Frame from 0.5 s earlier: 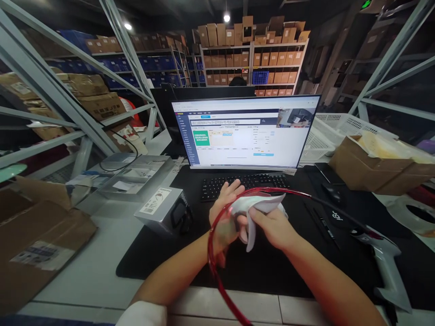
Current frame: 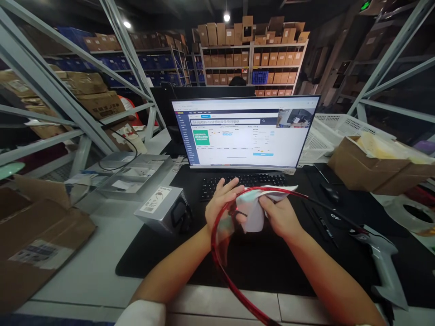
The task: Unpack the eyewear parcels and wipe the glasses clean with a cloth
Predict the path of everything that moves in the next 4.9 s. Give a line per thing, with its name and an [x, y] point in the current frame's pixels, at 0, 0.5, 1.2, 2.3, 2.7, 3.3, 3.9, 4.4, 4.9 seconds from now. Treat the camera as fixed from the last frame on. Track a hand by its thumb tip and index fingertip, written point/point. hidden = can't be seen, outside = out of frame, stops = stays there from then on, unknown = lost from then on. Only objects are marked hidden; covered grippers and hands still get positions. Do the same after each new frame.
red sunglasses: [232, 206] [239, 204] [246, 209] [230, 185] [227, 181] [250, 194] [242, 194] [247, 201] [253, 207]
white wiping tissue: [257, 205] [272, 217] [261, 232] [253, 210] [251, 203] [266, 198] [298, 181] [267, 201] [267, 205]
left hand: [248, 223]/[238, 194] [247, 218]/[262, 202] [250, 228]/[265, 192] [225, 187]/[222, 174] [223, 186]/[221, 177] [245, 198]/[244, 190] [228, 192]/[239, 182] [241, 199]/[249, 192] [246, 204]/[257, 199]
right hand: [259, 195]/[251, 192] [279, 223]/[263, 215] [249, 223]/[249, 225] unknown

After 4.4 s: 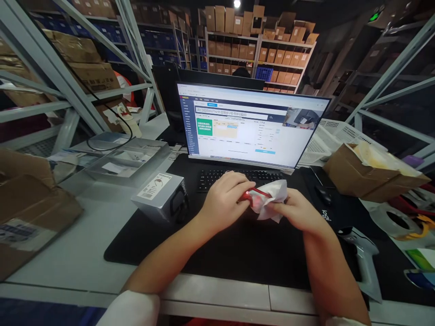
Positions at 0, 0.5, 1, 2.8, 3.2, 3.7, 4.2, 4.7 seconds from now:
red sunglasses: [253, 195] [259, 201] [249, 192] [234, 172] [255, 191] [317, 204] [293, 243] [291, 244]
left hand: [247, 193]/[257, 187] [252, 198]/[264, 194] [235, 191]/[247, 179] [228, 170]/[227, 160] [237, 181]/[241, 171] [247, 199]/[252, 169] [193, 216]/[199, 203] [246, 219]/[249, 212]

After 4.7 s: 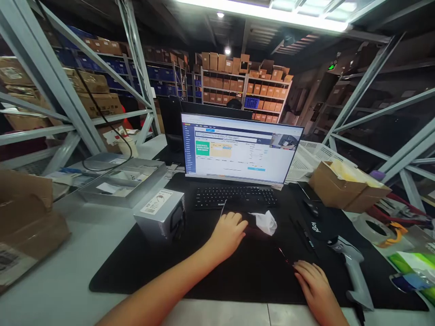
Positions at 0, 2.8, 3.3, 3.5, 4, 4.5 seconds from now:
pale gray cleaning cloth: hidden hidden [118, 175] [131, 166] [248, 210] [255, 208]
black tissue pack: [247, 220] [220, 240] stops
left hand: [242, 233]/[245, 226] [126, 186]/[120, 185] [118, 169]/[115, 169] [127, 161]/[127, 158] [251, 196]/[242, 202] [250, 191]/[249, 197]

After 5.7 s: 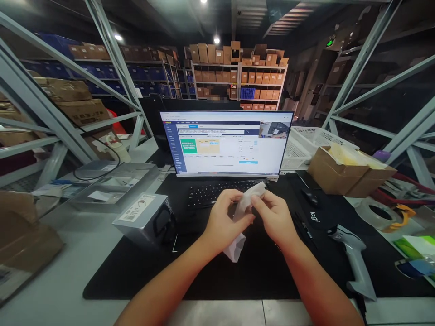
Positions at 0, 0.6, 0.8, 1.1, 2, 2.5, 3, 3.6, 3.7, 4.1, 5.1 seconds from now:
red sunglasses: hidden [279, 245] [279, 245] [279, 245] [292, 238] [263, 178] [234, 184] [246, 192] [249, 192] [244, 189] [225, 200]
pale gray cleaning cloth: [247, 203] [241, 201] [269, 192] [304, 184] [320, 181] [326, 182] [252, 201] [246, 210] [248, 207] [246, 205] [280, 193]
left hand: [251, 213]/[246, 198] [234, 193]/[234, 192] [233, 196]/[231, 191] [264, 230]/[273, 229] [283, 233]/[282, 235] [243, 186]/[249, 162] [226, 195]/[225, 176] [235, 206]/[239, 187] [238, 206]/[242, 189] [229, 208]/[240, 186] [216, 202]/[227, 189]
right hand: [251, 196]/[249, 205] [257, 196]/[259, 200] [288, 178]/[285, 180] [317, 170]/[319, 176] [341, 170]/[342, 174] [359, 186]/[361, 187] [269, 190]/[257, 186] [235, 207]/[239, 201] [245, 201]/[250, 196] [238, 203]/[243, 194] [274, 201]/[279, 212]

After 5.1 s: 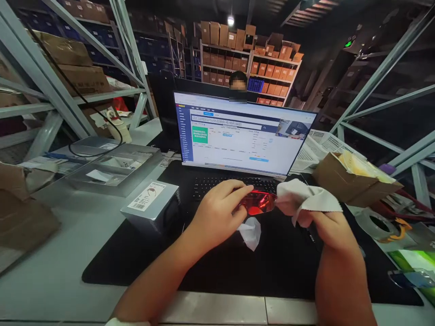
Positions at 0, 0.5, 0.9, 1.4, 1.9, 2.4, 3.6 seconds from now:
red sunglasses: [254, 201] [262, 222] [236, 200] [263, 220] [241, 197] [260, 214] [262, 223]
pale gray cleaning cloth: [304, 198] [276, 218] [274, 205] [279, 217] [313, 210] [267, 227] [283, 242]
left hand: [238, 201]/[252, 188] [257, 216]/[273, 200] [259, 215]/[276, 203] [258, 217]/[274, 206] [245, 198]/[246, 182] [270, 225]/[271, 206] [276, 231]/[271, 210]
right hand: [298, 206]/[301, 217] [268, 219]/[262, 218] [263, 213]/[258, 214] [269, 219]/[266, 227] [315, 209]/[295, 203] [259, 214]/[251, 214] [269, 231]/[270, 238]

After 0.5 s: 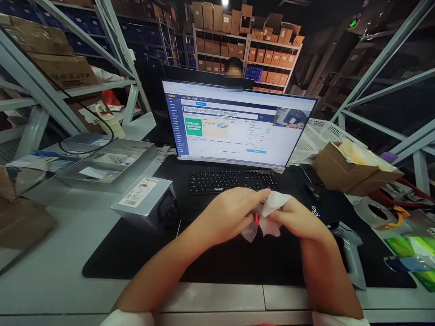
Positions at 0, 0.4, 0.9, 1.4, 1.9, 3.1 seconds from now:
red sunglasses: [257, 216] [230, 194] [258, 214] [233, 191] [255, 208] [257, 217]
pale gray cleaning cloth: [272, 211] [270, 198] [275, 210] [310, 202] [263, 221] [279, 235]
left hand: [252, 210]/[268, 193] [254, 209]/[271, 196] [254, 211]/[269, 199] [238, 193]/[240, 175] [265, 219]/[266, 199] [271, 225]/[266, 204]
right hand: [263, 213]/[258, 211] [259, 207]/[254, 207] [264, 213]/[262, 220] [312, 201]/[291, 196] [254, 208]/[247, 208] [265, 225]/[266, 231]

